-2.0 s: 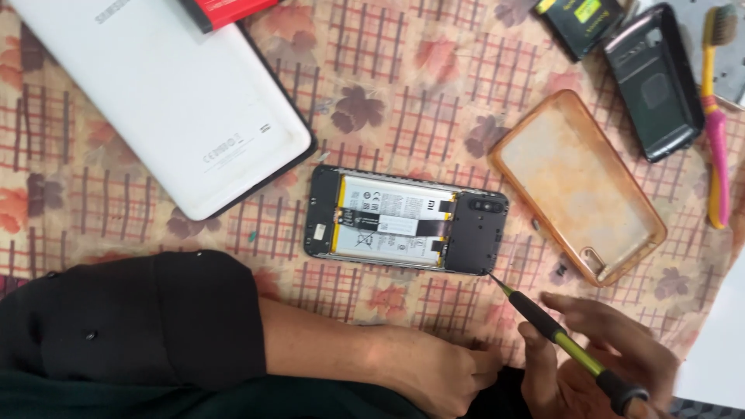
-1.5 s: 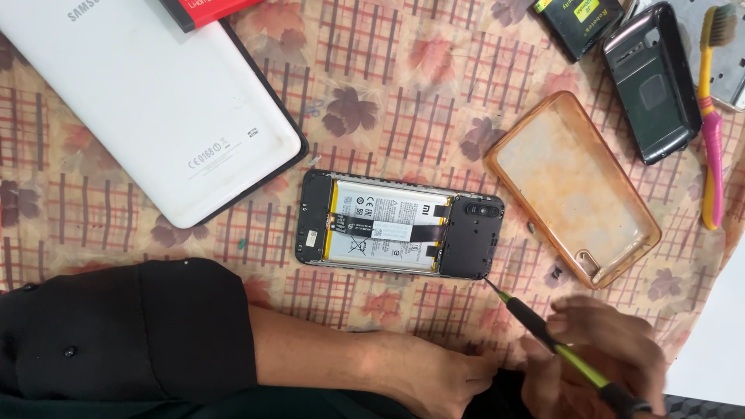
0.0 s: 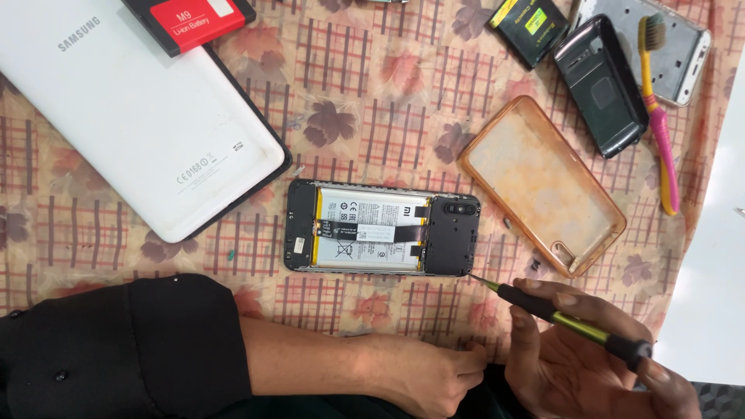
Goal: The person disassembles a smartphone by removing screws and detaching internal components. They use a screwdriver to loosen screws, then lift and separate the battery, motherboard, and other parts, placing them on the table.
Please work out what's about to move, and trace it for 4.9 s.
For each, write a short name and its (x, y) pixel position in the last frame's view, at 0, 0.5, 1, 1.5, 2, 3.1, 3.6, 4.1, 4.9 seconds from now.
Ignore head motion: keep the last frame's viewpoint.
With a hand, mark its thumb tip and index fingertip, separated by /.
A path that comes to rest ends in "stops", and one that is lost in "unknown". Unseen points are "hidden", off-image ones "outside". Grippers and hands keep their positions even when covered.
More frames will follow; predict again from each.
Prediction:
black and green screwdriver: (563, 320) (612, 342) (540, 322) (605, 343) (598, 313) (583, 344) (517, 330) (500, 315) (480, 344)
opened smartphone with exposed battery: (382, 228) (382, 228) (382, 228) (382, 228) (382, 228) (382, 228) (382, 228) (382, 228) (381, 257)
left hand: (450, 384)/(442, 360) (445, 389)/(441, 373) (438, 384)/(429, 370) (437, 390)/(440, 377) (491, 381)/(471, 354) (421, 289)/(476, 166) (415, 310)/(505, 201) (407, 286)/(477, 215) (413, 271)/(468, 217)
right hand: (582, 348)/(568, 295) (556, 316)/(718, 374) (556, 367)/(553, 329) (571, 320)/(638, 346) (568, 313)/(648, 357) (571, 329)/(609, 336) (476, 332)/(560, 356) (471, 311)/(566, 356) (459, 337)/(554, 397)

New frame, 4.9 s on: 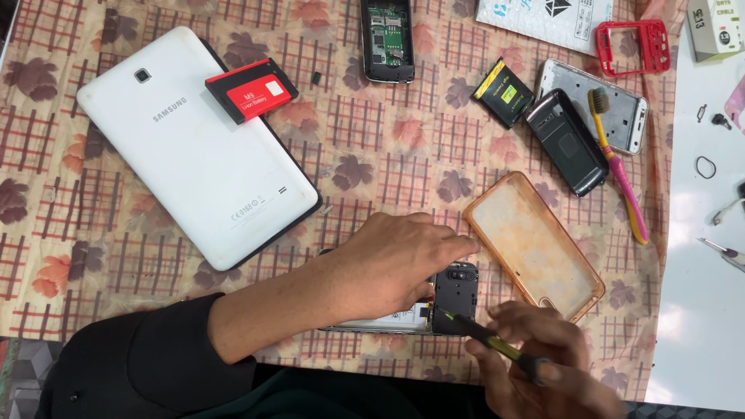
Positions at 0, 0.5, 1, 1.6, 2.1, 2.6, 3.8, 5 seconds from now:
black and green screwdriver: (491, 339) (499, 339) (510, 343) (510, 338) (506, 343) (503, 341) (545, 355) (586, 316)
left hand: (427, 296)/(466, 246) (435, 293)/(467, 246) (439, 277)/(448, 240) (441, 274)/(447, 239) (440, 274)/(447, 237) (440, 273)/(447, 238) (442, 272)/(449, 238) (455, 270)/(473, 225)
right hand: (473, 344)/(554, 361) (491, 343)/(559, 356) (494, 351)/(571, 348) (496, 350)/(567, 342) (496, 354)/(546, 345) (482, 354)/(542, 347) (510, 357)/(558, 341) (574, 312)/(649, 350)

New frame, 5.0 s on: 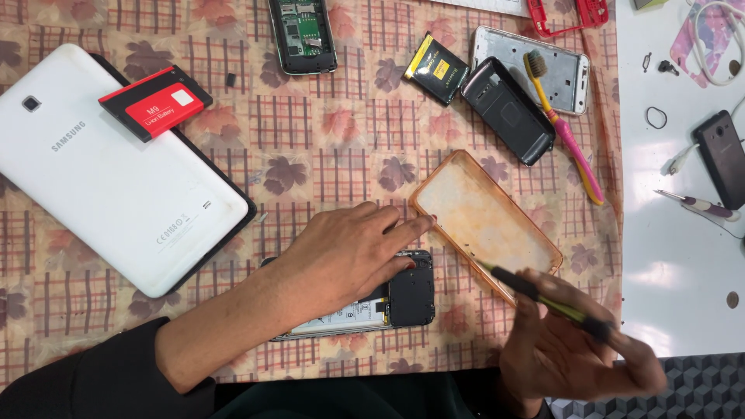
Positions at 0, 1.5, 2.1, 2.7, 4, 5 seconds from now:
black and green screwdriver: (542, 297) (455, 311) (443, 313) (442, 328) (447, 274) (456, 264)
opened smartphone with exposed battery: (349, 294) (340, 318) (346, 317) (348, 321) (351, 294) (352, 295)
left hand: (409, 266)/(424, 218) (372, 310)/(403, 261) (382, 326)/(385, 277) (355, 368)/(370, 281) (370, 351)/(365, 286) (371, 349)/(366, 287)
right hand: (533, 294)/(603, 326) (448, 320)/(498, 306) (421, 308)/(479, 323) (422, 327)/(484, 342) (443, 278)/(488, 274) (457, 272)/(517, 264)

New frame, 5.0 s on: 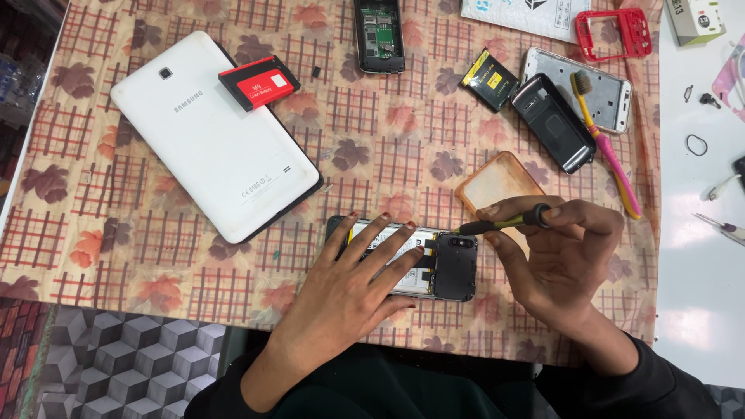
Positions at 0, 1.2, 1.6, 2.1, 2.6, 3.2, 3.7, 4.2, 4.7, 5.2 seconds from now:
black and green screwdriver: (498, 223) (589, 272) (574, 279) (570, 312) (532, 322) (476, 307) (494, 278) (483, 275) (477, 304) (490, 300)
opened smartphone with exposed battery: (400, 258) (407, 261) (404, 265) (411, 272) (433, 270) (413, 289) (436, 239) stops
left hand: (413, 310)/(414, 252) (408, 309)/(405, 242) (409, 309)/(400, 244) (408, 315)/(401, 256) (437, 317)/(411, 262) (380, 356)/(385, 295) (420, 313)/(401, 274) (414, 307)/(404, 278) stops
right hand: (498, 236)/(553, 216) (579, 277)/(659, 294) (561, 284)/(644, 300) (545, 306)/(638, 336) (500, 315)/(563, 351) (453, 314)/(505, 306) (480, 286)/(540, 266) (469, 287)/(526, 271) (473, 311)/(509, 308) (478, 310)/(532, 298)

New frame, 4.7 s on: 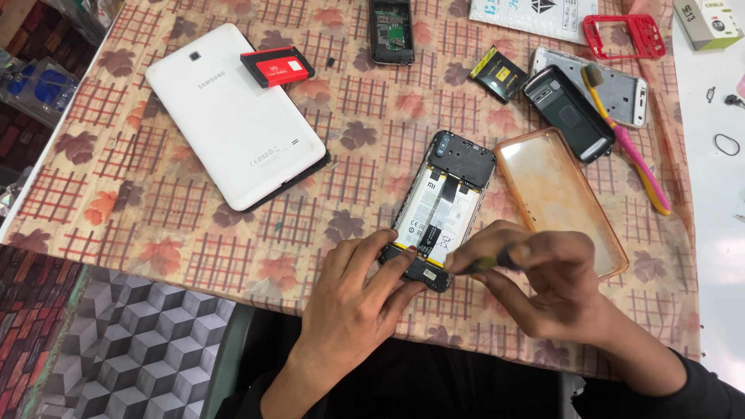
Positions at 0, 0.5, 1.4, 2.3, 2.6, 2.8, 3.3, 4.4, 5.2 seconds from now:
black and green screwdriver: (483, 263) (497, 257) (499, 250) (488, 251) (495, 257) (494, 248) (498, 246) (491, 259) (483, 262)
left hand: (420, 293)/(406, 256) (416, 293)/(403, 256) (418, 290)/(403, 253) (406, 287)/(412, 255) (410, 285)/(409, 254) (412, 287)/(409, 256) (412, 286)/(409, 259) (385, 279)/(413, 252) (405, 293)/(421, 269)
right hand: (483, 282)/(515, 252) (487, 279)/(543, 242) (491, 265)/(543, 228) (469, 293)/(524, 231) (473, 280)/(532, 228) (485, 267)/(533, 222) (489, 264)/(543, 222) (473, 281)/(531, 240) (468, 280)/(529, 235)

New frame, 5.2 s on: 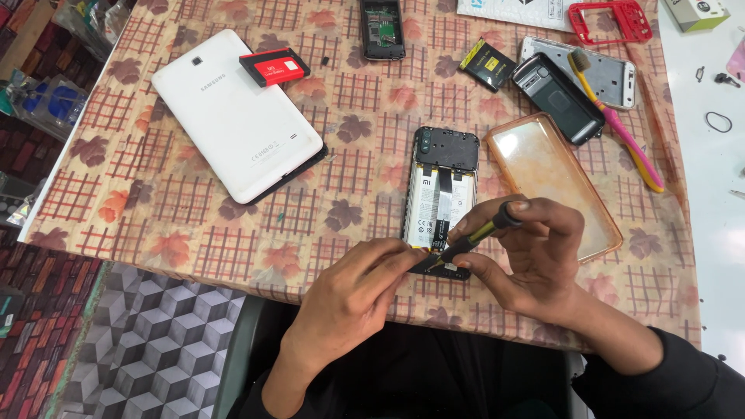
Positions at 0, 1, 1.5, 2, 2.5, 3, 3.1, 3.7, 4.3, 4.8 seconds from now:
black and green screwdriver: (473, 239) (460, 257) (473, 244) (471, 249) (468, 254) (598, 148) (620, 137) (670, 112) (498, 209) (495, 213)
left hand: (403, 278)/(416, 253) (413, 281)/(413, 258) (411, 283)/(413, 259) (410, 281)/(415, 266) (421, 280)/(413, 265) (428, 266)/(427, 250) (458, 254)/(459, 242) (507, 162)/(531, 145) (428, 280)/(426, 251) (431, 286)/(426, 253)
right hand: (461, 260)/(512, 207) (463, 271)/(480, 247) (473, 259)/(511, 216) (468, 272)/(512, 225) (474, 265)/(501, 231) (589, 160)/(683, 124) (607, 157)/(703, 118) (638, 136)/outside (495, 228)/(530, 174) (492, 232)/(523, 176)

